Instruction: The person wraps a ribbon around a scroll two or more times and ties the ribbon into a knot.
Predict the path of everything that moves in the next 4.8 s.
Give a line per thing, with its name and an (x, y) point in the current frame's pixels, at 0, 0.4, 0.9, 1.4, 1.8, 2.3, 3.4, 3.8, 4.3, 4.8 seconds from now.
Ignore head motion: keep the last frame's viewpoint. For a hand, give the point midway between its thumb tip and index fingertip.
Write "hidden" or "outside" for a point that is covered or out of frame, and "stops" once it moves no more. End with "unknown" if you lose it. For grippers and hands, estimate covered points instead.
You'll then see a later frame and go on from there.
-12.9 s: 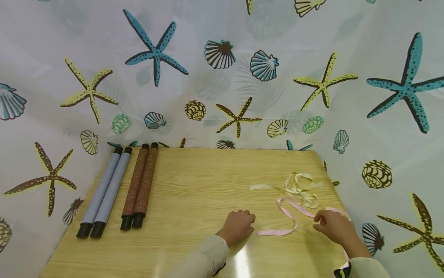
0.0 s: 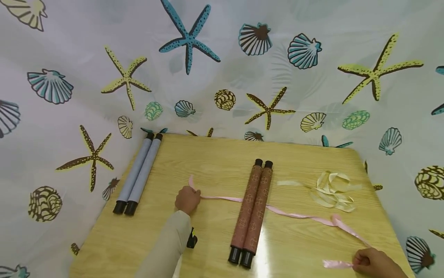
pink ribbon: (286, 214) (283, 214) (277, 211) (269, 210) (266, 211) (242, 198) (268, 211) (269, 209) stops
left hand: (201, 191) (202, 177) (195, 167) (188, 157) (179, 148) (171, 140) (218, 133) (249, 139) (265, 142) (267, 142)
right hand: (346, 259) (348, 260) (343, 254) (337, 245) (337, 241) (340, 233) (322, 160) (305, 140) (280, 134) (268, 136)

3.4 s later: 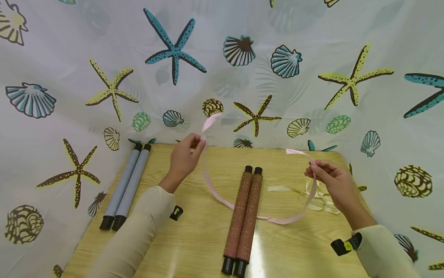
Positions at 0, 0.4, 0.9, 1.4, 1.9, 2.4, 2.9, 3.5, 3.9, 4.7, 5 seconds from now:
pink ribbon: (259, 218) (259, 216) (259, 214) (259, 213) (259, 211) (259, 210) (259, 210) (259, 212) (260, 209) (251, 169) (252, 171)
left hand: (206, 142) (237, 147) (252, 150) (254, 149) (252, 152) (247, 147) (255, 150) (250, 154) (240, 154) (217, 155) (211, 156)
right hand: (307, 165) (290, 146) (267, 141) (255, 143) (260, 146) (262, 151) (258, 152) (267, 154) (278, 159) (300, 169) (306, 173)

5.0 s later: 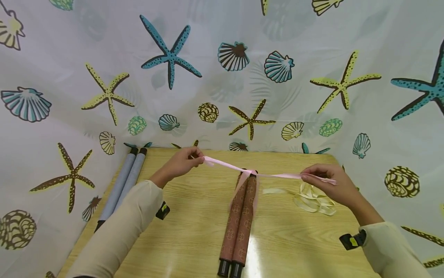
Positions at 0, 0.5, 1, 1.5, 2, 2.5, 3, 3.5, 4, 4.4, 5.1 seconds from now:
pink ribbon: (247, 174) (246, 182) (246, 187) (246, 194) (244, 203) (242, 207) (241, 209) stops
left hand: (206, 159) (194, 162) (188, 164) (179, 167) (169, 172) (164, 177) (160, 183) (159, 181) (158, 186) (170, 192) (221, 203)
right hand: (299, 175) (313, 185) (324, 194) (332, 202) (342, 212) (347, 219) (348, 230) (348, 244) (350, 248) (329, 236) (260, 218)

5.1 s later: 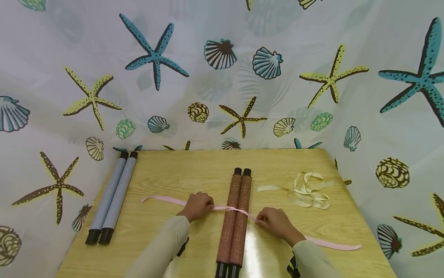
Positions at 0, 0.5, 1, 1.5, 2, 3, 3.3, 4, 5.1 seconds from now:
left hand: (216, 203) (212, 204) (211, 194) (220, 190) (222, 192) (220, 195) (222, 196) (222, 189) (231, 190)
right hand: (256, 217) (258, 215) (259, 215) (278, 210) unknown

